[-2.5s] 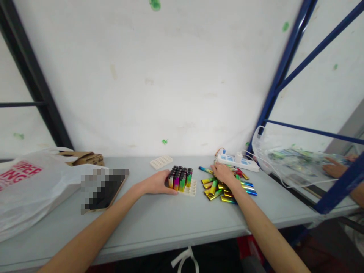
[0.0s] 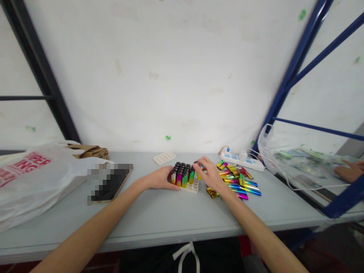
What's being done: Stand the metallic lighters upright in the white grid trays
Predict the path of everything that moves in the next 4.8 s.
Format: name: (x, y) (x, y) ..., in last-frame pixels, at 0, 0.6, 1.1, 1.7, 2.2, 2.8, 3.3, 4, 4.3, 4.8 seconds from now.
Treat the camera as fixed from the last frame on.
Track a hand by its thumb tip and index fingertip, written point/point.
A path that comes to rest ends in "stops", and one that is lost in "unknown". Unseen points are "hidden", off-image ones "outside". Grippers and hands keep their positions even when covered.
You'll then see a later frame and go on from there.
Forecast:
silver-gold metallic lighter: (200, 172) (191, 179) stops
green-gold metallic lighter: hidden hidden hidden hidden hidden (209, 168) (204, 160) (207, 159) (207, 163) (207, 163)
blue-gold metallic lighter: (208, 168) (208, 168) (208, 168) (208, 168) (208, 168) (200, 169) (197, 166) stops
right hand: (194, 165)/(195, 168) (189, 175)/(191, 172) (189, 175)/(192, 174) (194, 167)/(195, 168) (216, 165)/(217, 166) (204, 170)/(205, 168) (206, 162)/(205, 161) (201, 154)/(204, 164) (201, 159)/(204, 168) (201, 160)/(203, 168)

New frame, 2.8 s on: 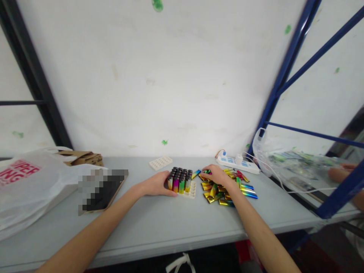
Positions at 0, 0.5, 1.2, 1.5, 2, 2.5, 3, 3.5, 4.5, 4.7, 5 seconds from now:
green-gold metallic lighter: (206, 172) (201, 164) (204, 163) (204, 167) (204, 168) (198, 174) (189, 182) (186, 184) stops
blue-gold metallic lighter: (197, 174) (194, 171) (194, 171) (194, 171) (194, 171) (194, 171) (194, 171) (194, 171) (199, 166) (205, 165) (205, 166)
right hand: (202, 174)/(202, 172) (203, 166)/(202, 166) (198, 159)/(201, 168) (198, 164)/(201, 172) (198, 164)/(200, 173) (194, 168)/(196, 174) (186, 185)/(191, 187) (200, 168)/(197, 167) (202, 158)/(200, 161) (205, 155)/(202, 160) (204, 156)/(202, 168)

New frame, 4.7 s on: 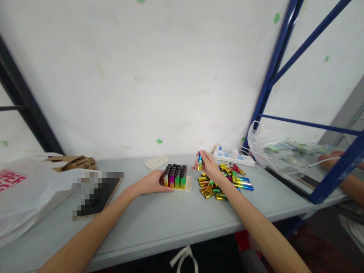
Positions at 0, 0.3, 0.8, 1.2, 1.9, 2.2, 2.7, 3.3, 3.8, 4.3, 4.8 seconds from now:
blue-gold metallic lighter: (200, 162) (201, 162) (199, 165) (198, 165) (190, 170) stops
gold metallic lighter: hidden hidden hidden hidden hidden hidden hidden hidden (213, 167) (211, 156) (204, 162)
right hand: (200, 152)/(197, 156) (199, 153)/(199, 164) (197, 159)/(199, 169) (195, 157)/(195, 168) (188, 168)/(190, 165) (188, 170)/(189, 167) (189, 172)/(190, 168) (219, 162)/(219, 163) (213, 167)/(214, 168) (210, 156)/(210, 156) (200, 155)/(199, 160)

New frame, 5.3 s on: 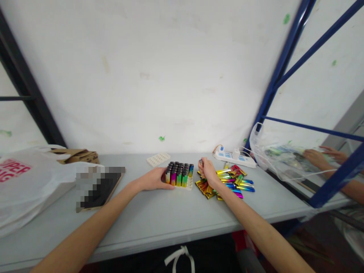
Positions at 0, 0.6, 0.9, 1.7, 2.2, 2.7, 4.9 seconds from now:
gold metallic lighter: (201, 165) (202, 163) (194, 171) (191, 173) stops
pink-gold metallic lighter: hidden hidden hidden (201, 171) (201, 172) (203, 157) hidden
right hand: (201, 158)/(203, 168) (201, 154)/(194, 158) (192, 165)/(193, 165) (196, 165)/(200, 171) (201, 171)/(201, 170) (203, 157)/(204, 157) unknown

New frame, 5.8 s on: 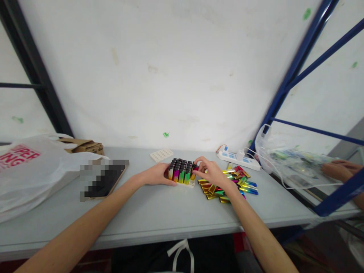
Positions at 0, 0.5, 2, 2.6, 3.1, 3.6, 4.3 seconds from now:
green-gold metallic lighter: hidden (209, 176) (207, 163) (206, 163) (200, 170) (193, 174) (193, 175)
right hand: (193, 172)/(194, 166) (206, 182)/(204, 178) (200, 160)/(205, 169) (200, 161)/(203, 169) (195, 165)/(196, 167) (192, 174)/(194, 166) (202, 164)/(202, 168)

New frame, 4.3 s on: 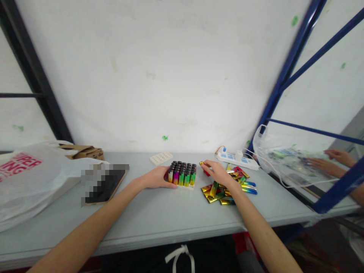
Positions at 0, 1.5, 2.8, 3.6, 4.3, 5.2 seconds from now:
white grid tray: (181, 180) (181, 180) (181, 181) (185, 172) (187, 162) (187, 162)
white grid tray: (162, 158) (162, 158) (162, 158) (162, 158) (162, 158) (184, 177)
red-gold metallic lighter: (205, 168) (208, 165) (192, 180) (196, 158) stops
blue-gold metallic lighter: hidden hidden hidden (210, 170) (207, 164) (203, 161)
left hand: (177, 188)/(175, 176) (176, 188)/(175, 176) (177, 188)/(175, 177) (180, 179)/(175, 171) (161, 163)/(157, 158) (177, 188)/(174, 173)
right hand: (202, 166)/(202, 170) (201, 162)/(206, 171) (193, 176)/(192, 172) (216, 156)/(215, 157) (204, 166)/(205, 164) (202, 160)/(200, 159)

